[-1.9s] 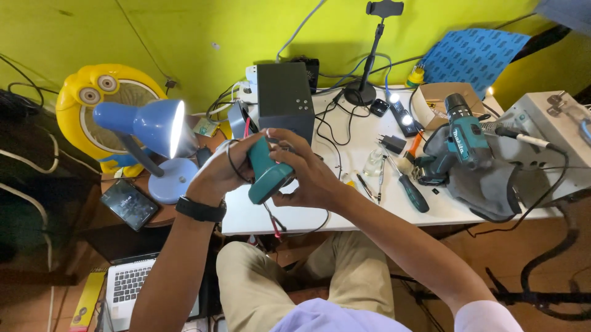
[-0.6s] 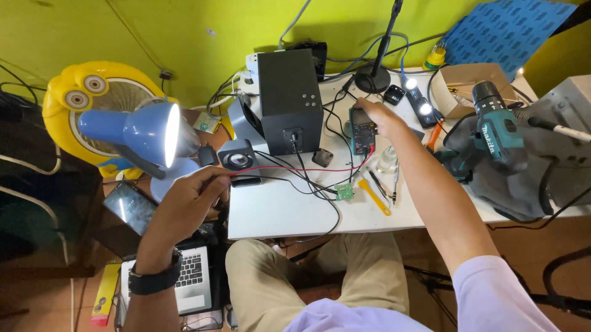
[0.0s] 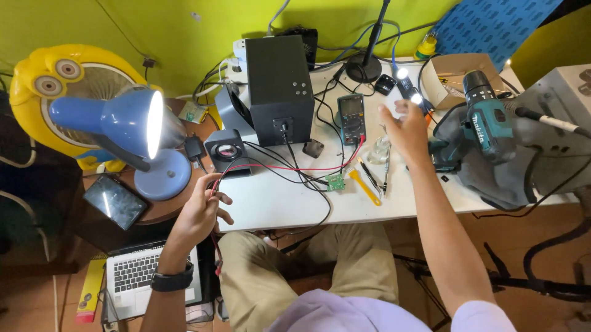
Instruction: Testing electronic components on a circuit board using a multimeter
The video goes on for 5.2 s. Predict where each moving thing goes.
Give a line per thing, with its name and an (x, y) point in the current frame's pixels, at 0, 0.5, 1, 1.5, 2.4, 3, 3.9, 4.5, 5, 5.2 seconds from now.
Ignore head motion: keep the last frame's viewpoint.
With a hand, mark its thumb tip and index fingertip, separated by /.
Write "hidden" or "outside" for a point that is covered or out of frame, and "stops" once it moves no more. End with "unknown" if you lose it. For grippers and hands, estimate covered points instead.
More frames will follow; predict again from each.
red test probe with lead: (215, 187) (234, 196) (241, 178) (247, 179) (251, 173) (279, 215) (335, 161) (349, 177) (363, 181) (362, 181)
black test probe with lead: hidden hidden hidden hidden (281, 231) (273, 229) (330, 171) (314, 187) (313, 192) (312, 194)
small clear bottle: (379, 150) (387, 126) stops
left hand: (214, 201)/(220, 177) (248, 208)/(239, 192) (251, 186)/(243, 171) (253, 182)/(253, 173) (248, 176)/(256, 166) (296, 141)/(299, 137) (337, 158)/(333, 144) (326, 191)/(320, 175) (321, 194)/(322, 185) (320, 193)/(321, 188)
right hand: (378, 107)/(397, 105) (377, 132)/(388, 117) (345, 135)/(364, 110) (335, 113)/(356, 106) (281, 235)/(285, 216) (323, 152)/(311, 172) (333, 177)/(339, 153) (337, 191)/(347, 184) (334, 193)/(355, 185) (331, 197)/(353, 187)

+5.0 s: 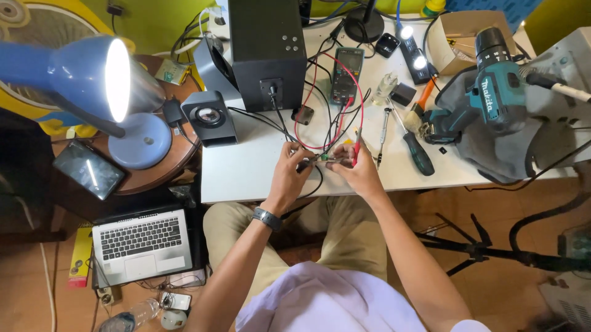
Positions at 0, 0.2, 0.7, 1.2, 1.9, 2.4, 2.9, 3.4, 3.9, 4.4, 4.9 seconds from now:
red test probe with lead: (356, 153) (355, 153) (353, 159) (356, 159) (351, 141) (349, 145) (353, 148) (356, 149) (351, 148) (346, 150) (347, 152)
black test probe with lead: (303, 164) (302, 166) (302, 169) (304, 169) (302, 158) (304, 157) (299, 159) (296, 159) (297, 159) (298, 158) (293, 157)
left hand: (311, 166)/(313, 157) (310, 165)/(311, 160) (307, 166)/(309, 163) (314, 165)/(313, 160) (317, 159)/(310, 145) (319, 162)/(308, 147) (315, 167)/(309, 145) (309, 161)/(306, 144) (310, 162)/(307, 146) (309, 159)/(306, 145) (306, 149)/(301, 149)
right hand: (326, 165)/(348, 157) (322, 169)/(346, 159) (329, 177)/(352, 163) (334, 169)/(353, 167) (332, 146)/(349, 150) (323, 152)/(339, 157) (331, 151)/(349, 159) (335, 152)/(351, 159) (326, 152)/(341, 156) (319, 150)/(338, 160) (320, 153)/(340, 164)

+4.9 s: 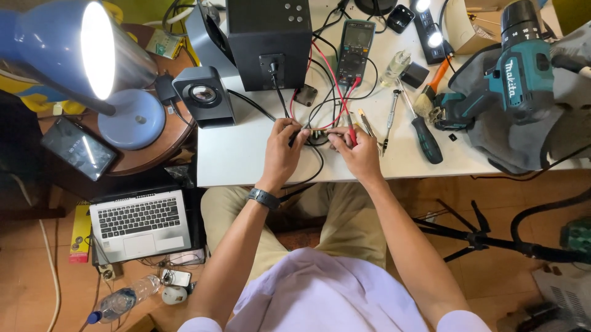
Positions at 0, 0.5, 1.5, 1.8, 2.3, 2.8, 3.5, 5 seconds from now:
red test probe with lead: (352, 135) (353, 135) (371, 127) (386, 97) (367, 71) (362, 65) (361, 70) (347, 70)
black test probe with lead: (294, 138) (296, 139) (282, 133) (278, 119) (284, 133) stops
left hand: (308, 130)/(303, 130) (309, 134)/(304, 132) (291, 126)/(292, 123) (278, 122)/(285, 119) (301, 137)/(290, 125) stops
right hand: (323, 136)/(344, 147) (328, 130)/(350, 147) (364, 121)/(353, 140) (376, 88)/(373, 87) (354, 70)/(367, 58) (346, 64)/(361, 70) (346, 66)/(361, 68) (334, 73)/(364, 50)

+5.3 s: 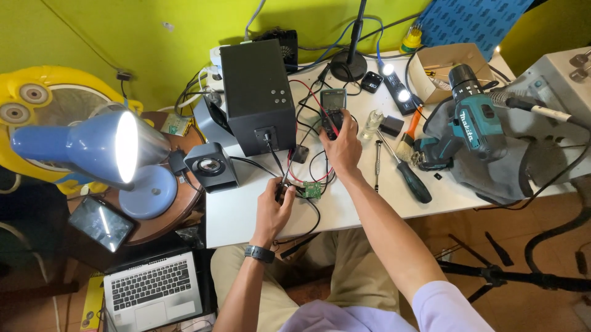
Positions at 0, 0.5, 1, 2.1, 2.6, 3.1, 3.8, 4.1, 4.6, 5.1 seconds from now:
red test probe with lead: (333, 127) (334, 127) (334, 128) (335, 128) (335, 128) (335, 127) (335, 127) (335, 128) (343, 124) (356, 180)
left hand: (291, 189)/(286, 182) (293, 190)/(287, 183) (294, 189)/(288, 184) (290, 189)/(289, 184) (291, 189)/(289, 183) (294, 190)/(289, 184) (300, 197)/(291, 185) (300, 194)/(290, 185) (302, 197)/(290, 188) (288, 192)/(290, 180)
right hand: (322, 131)/(344, 111) (321, 130)/(344, 111) (321, 130)/(343, 110) (321, 130)/(344, 111) (321, 130)/(344, 111) (322, 130)/(344, 111) (321, 130)/(344, 110) (321, 130)/(344, 111) (340, 125)/(349, 111) (350, 154)/(338, 160)

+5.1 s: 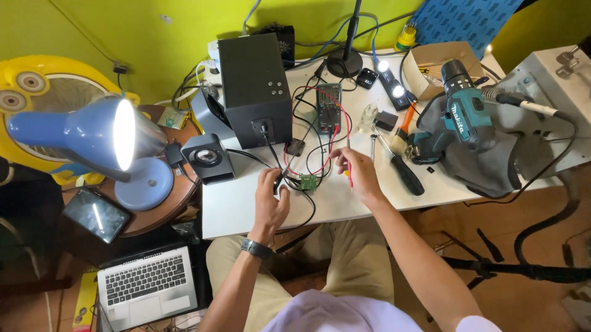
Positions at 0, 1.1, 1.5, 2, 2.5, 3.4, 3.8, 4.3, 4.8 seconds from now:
red test probe with lead: (350, 173) (353, 176) (336, 178) (333, 175) (333, 179) stops
black test probe with lead: (278, 184) (291, 214) (297, 210) (291, 202) (284, 195) stops
left hand: (282, 185)/(285, 174) (298, 206)/(301, 192) (306, 206)/(309, 200) (300, 197)/(305, 193) (292, 191)/(297, 188) stops
right hand: (343, 148)/(332, 154) (342, 182)/(348, 174) (323, 181)/(329, 175) (322, 176)/(328, 172) (317, 181)/(320, 179) stops

